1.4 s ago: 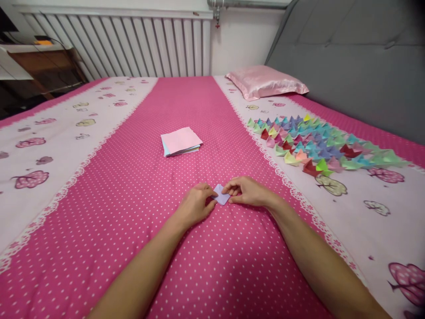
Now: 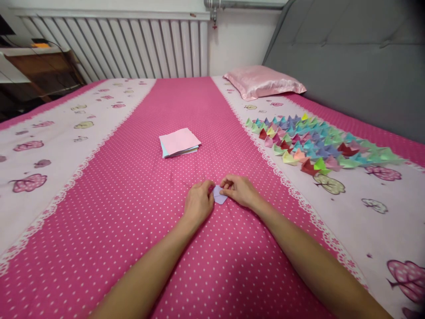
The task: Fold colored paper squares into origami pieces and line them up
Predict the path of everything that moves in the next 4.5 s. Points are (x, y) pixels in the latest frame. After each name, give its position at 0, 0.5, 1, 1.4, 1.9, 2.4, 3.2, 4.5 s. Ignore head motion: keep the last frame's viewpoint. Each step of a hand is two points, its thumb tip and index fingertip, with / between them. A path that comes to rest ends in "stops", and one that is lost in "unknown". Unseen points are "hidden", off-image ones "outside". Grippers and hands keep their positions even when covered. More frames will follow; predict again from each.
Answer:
lavender origami paper: (219, 195) (218, 194) (219, 195) (219, 195) (216, 185) (216, 191) (215, 193) (216, 195)
right hand: (221, 191)/(221, 189) (221, 194)/(219, 190) (228, 193)/(218, 190) (232, 195)/(216, 190) (220, 187)/(220, 189) (221, 192)/(219, 191) (219, 189)/(217, 190) (224, 191)/(220, 192)

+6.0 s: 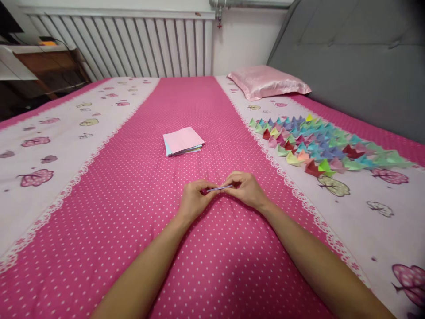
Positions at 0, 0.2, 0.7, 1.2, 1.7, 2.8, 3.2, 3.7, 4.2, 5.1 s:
lavender origami paper: (218, 189) (219, 188) (219, 189) (220, 188) (219, 187) (219, 188) (219, 190) (224, 179) (218, 183) (216, 191)
left hand: (220, 190)/(220, 189) (218, 189)/(218, 188) (220, 190)/(220, 189) (219, 190)/(220, 189) (218, 188)/(219, 189) (216, 191)/(218, 190) (214, 192)/(218, 190) (199, 178)/(198, 175) (212, 180)/(215, 172) (214, 195)/(222, 178)
right hand: (221, 188)/(222, 189) (221, 189)/(220, 188) (224, 189)/(221, 189) (223, 189)/(221, 188) (226, 187)/(224, 184) (220, 190)/(219, 189) (221, 190)/(221, 190) (226, 179)/(226, 179) (218, 185)/(214, 183) (222, 191)/(212, 180)

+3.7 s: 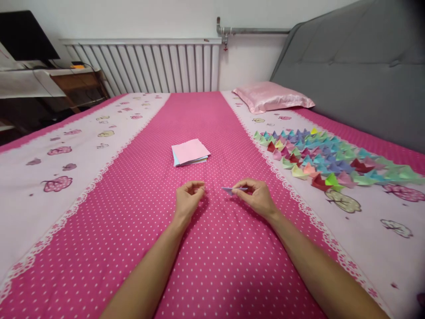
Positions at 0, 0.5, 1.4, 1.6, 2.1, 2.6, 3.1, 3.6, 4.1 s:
lavender origami paper: (230, 190) (225, 194) (222, 202) (221, 198) (220, 196) (225, 194) (223, 198) (225, 195) (227, 194)
left hand: (206, 188)/(206, 185) (219, 191)/(222, 183) (221, 206)/(228, 189) (221, 204)/(219, 179) (227, 199)/(218, 179) (229, 201)/(223, 192) (229, 202)/(224, 194) (229, 201)/(224, 207) (229, 201)/(223, 208)
right hand: (233, 190)/(233, 190) (225, 196)/(221, 194) (229, 201)/(219, 190) (231, 199)/(218, 195) (226, 198)/(220, 194) (224, 198)/(222, 193) (226, 194)/(223, 194) (227, 191)/(225, 193) (230, 190)/(228, 194)

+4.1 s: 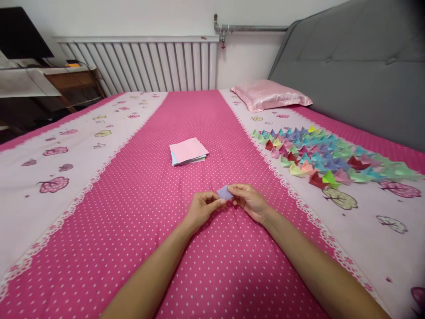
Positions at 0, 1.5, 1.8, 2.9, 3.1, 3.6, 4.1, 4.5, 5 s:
lavender origami paper: (225, 193) (218, 195) (219, 201) stops
left hand: (227, 200)/(222, 207) (223, 199)/(220, 194) (219, 195)/(218, 195) (218, 200)/(220, 199) (221, 197)/(222, 198) (220, 198)/(224, 195) (221, 200)/(221, 200) (220, 201)/(221, 201) (214, 199)/(217, 198)
right hand: (227, 189)/(226, 193) (222, 196)/(223, 191) (221, 199)/(220, 196) (226, 205)/(225, 202) (226, 204)/(222, 200) (227, 203)/(225, 199) (226, 204)/(226, 203) (228, 205)/(228, 205) (230, 202)/(227, 198)

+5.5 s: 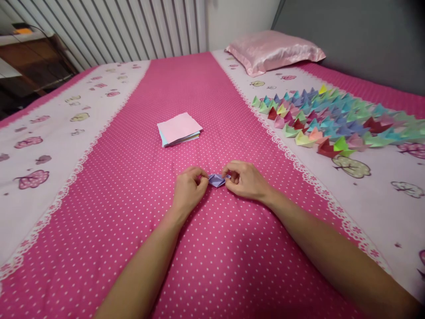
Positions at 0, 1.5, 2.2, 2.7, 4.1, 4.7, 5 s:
left hand: (202, 179)/(209, 180) (216, 181)/(217, 183) (214, 182)/(216, 181) (214, 182)/(216, 183) (214, 185)/(216, 188) (205, 190)/(203, 178) (182, 233)/(170, 217)
right hand: (229, 180)/(225, 179) (219, 180)/(215, 180) (218, 178)/(218, 181) (222, 183)/(223, 182) (223, 182)/(221, 183) (221, 200)/(215, 171) (231, 188)/(220, 170)

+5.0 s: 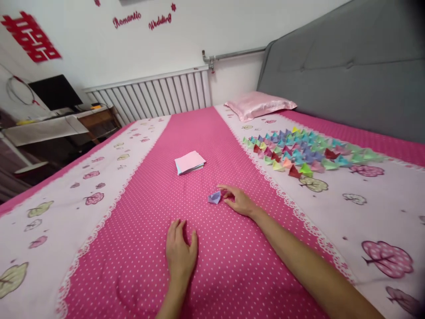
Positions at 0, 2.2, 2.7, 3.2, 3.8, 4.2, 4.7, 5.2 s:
lavender origami paper: (214, 198) (398, 155) (394, 163) (394, 163) (394, 163) (394, 163) hidden hidden
right hand: (226, 201)/(219, 187) (424, 167)/(413, 161) (411, 163)/(423, 153) (378, 199)/(406, 197) (367, 205)/(399, 193) (273, 158)/(286, 147) (208, 157)/(206, 152) (195, 167)/(192, 164)

